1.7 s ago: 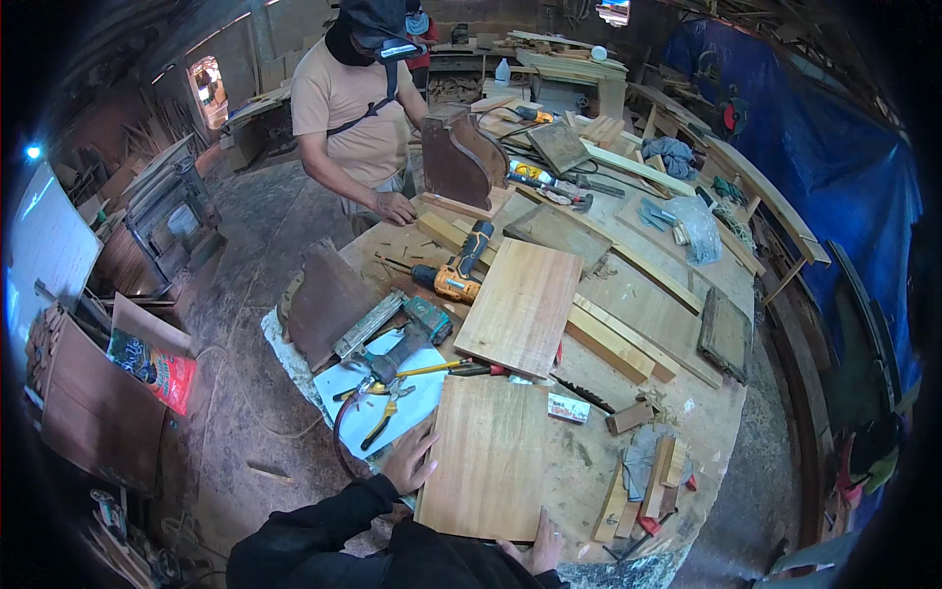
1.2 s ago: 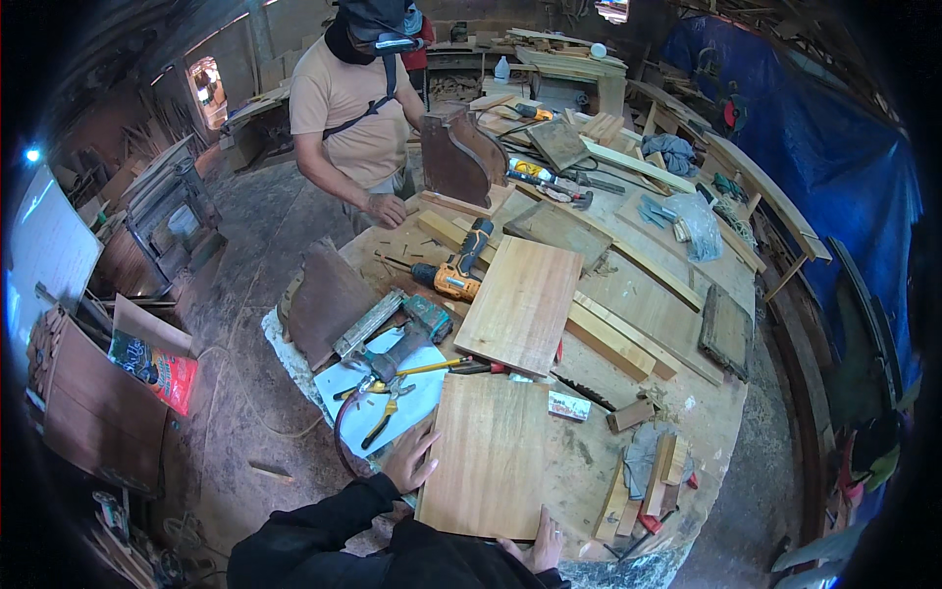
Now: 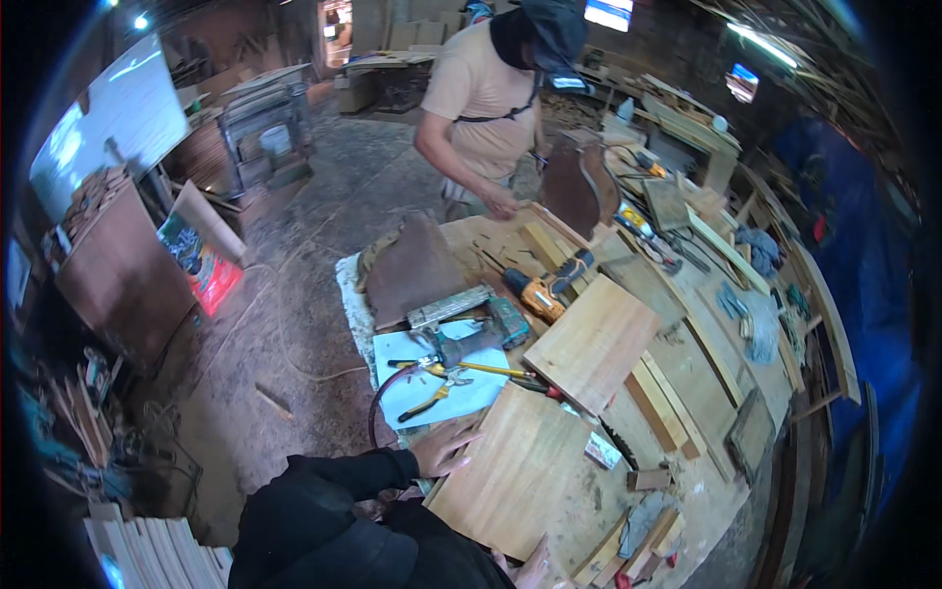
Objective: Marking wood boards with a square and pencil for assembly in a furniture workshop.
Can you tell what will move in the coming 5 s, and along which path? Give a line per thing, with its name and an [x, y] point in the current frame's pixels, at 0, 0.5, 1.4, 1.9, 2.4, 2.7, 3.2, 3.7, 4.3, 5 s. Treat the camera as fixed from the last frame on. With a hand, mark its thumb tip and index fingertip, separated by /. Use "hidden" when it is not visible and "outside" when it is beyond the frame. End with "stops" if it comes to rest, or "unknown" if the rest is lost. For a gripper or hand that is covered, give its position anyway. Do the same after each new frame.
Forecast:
brownish wooden block: [649, 545] [649, 545] [649, 545] [649, 545] [649, 545] [649, 545] [649, 545] [657, 522] [651, 522] [659, 526]
left hand: [468, 460]/[481, 431] [471, 458]/[484, 430] [470, 458]/[483, 431] [470, 460]/[484, 432] [455, 457]/[469, 425] [452, 454]/[461, 416] [439, 447]/[450, 410] [445, 448]/[454, 410] [456, 453]/[462, 414] [465, 457]/[470, 418]
right hand: [486, 553]/[543, 537] [494, 550]/[549, 535] [495, 548]/[548, 535] [488, 551]/[546, 537] [479, 551]/[538, 535] [482, 550]/[534, 534] [493, 539]/[530, 519] [645, 528]/[676, 526] [638, 533]/[669, 528] [642, 537]/[680, 525]

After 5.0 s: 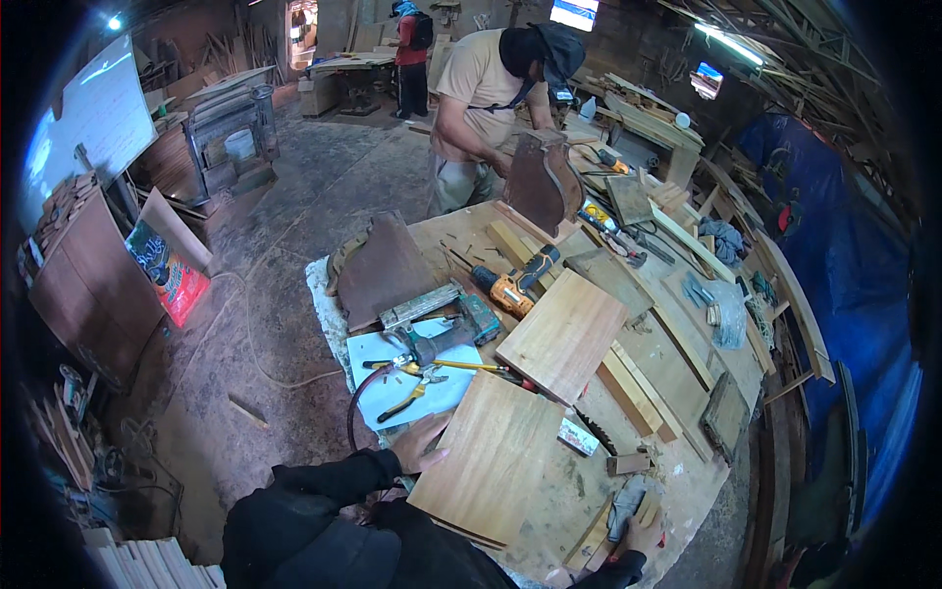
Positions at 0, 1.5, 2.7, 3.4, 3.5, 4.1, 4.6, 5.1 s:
brownish wooden block: [643, 511] [631, 501] [624, 499] [631, 495] [624, 496] stops
pale wooden block: [652, 514] [643, 497] [643, 505] [654, 496] [648, 496] [645, 494] [639, 500] [634, 502]
right hand: [627, 522]/[664, 508] [619, 513]/[653, 503] [617, 523]/[635, 504] [624, 522]/[643, 502] [623, 522]/[643, 501] [619, 521]/[635, 505] [631, 520]/[649, 506] [604, 513]/[640, 509]

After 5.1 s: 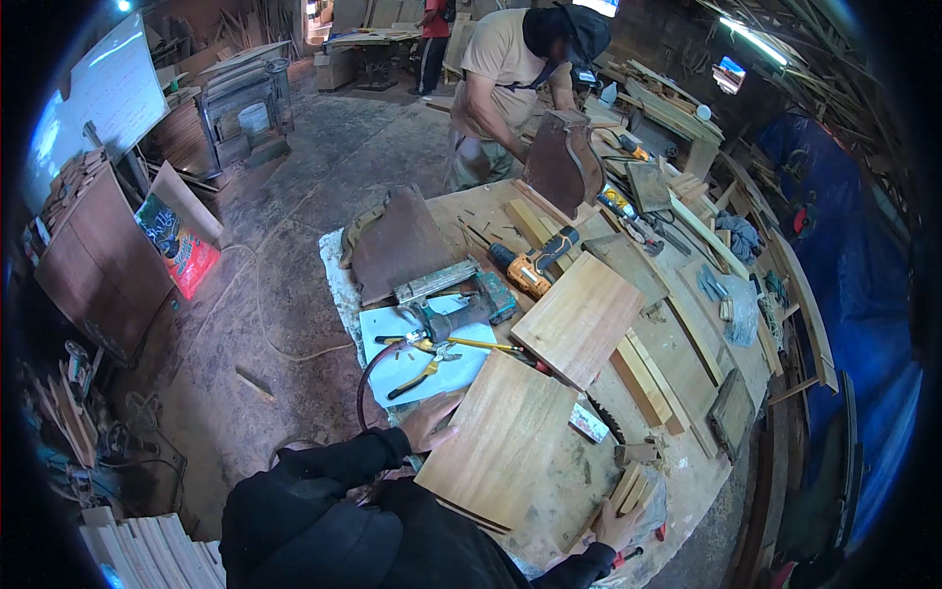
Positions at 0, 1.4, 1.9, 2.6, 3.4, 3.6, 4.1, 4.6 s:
brownish wooden block: [624, 487] [629, 494] [639, 504] [593, 458] [603, 462] [606, 460] [600, 454] [598, 461]
pale wooden block: [637, 493] [644, 497] [657, 506] [616, 469] [638, 484] [638, 471] [614, 465] [610, 468]
right hand: [607, 503]/[643, 500] [596, 511]/[636, 498] [609, 519]/[643, 512] [562, 491]/[594, 483] [593, 492]/[621, 489] [605, 486]/[636, 475] [580, 491]/[611, 471] [580, 501]/[619, 478]

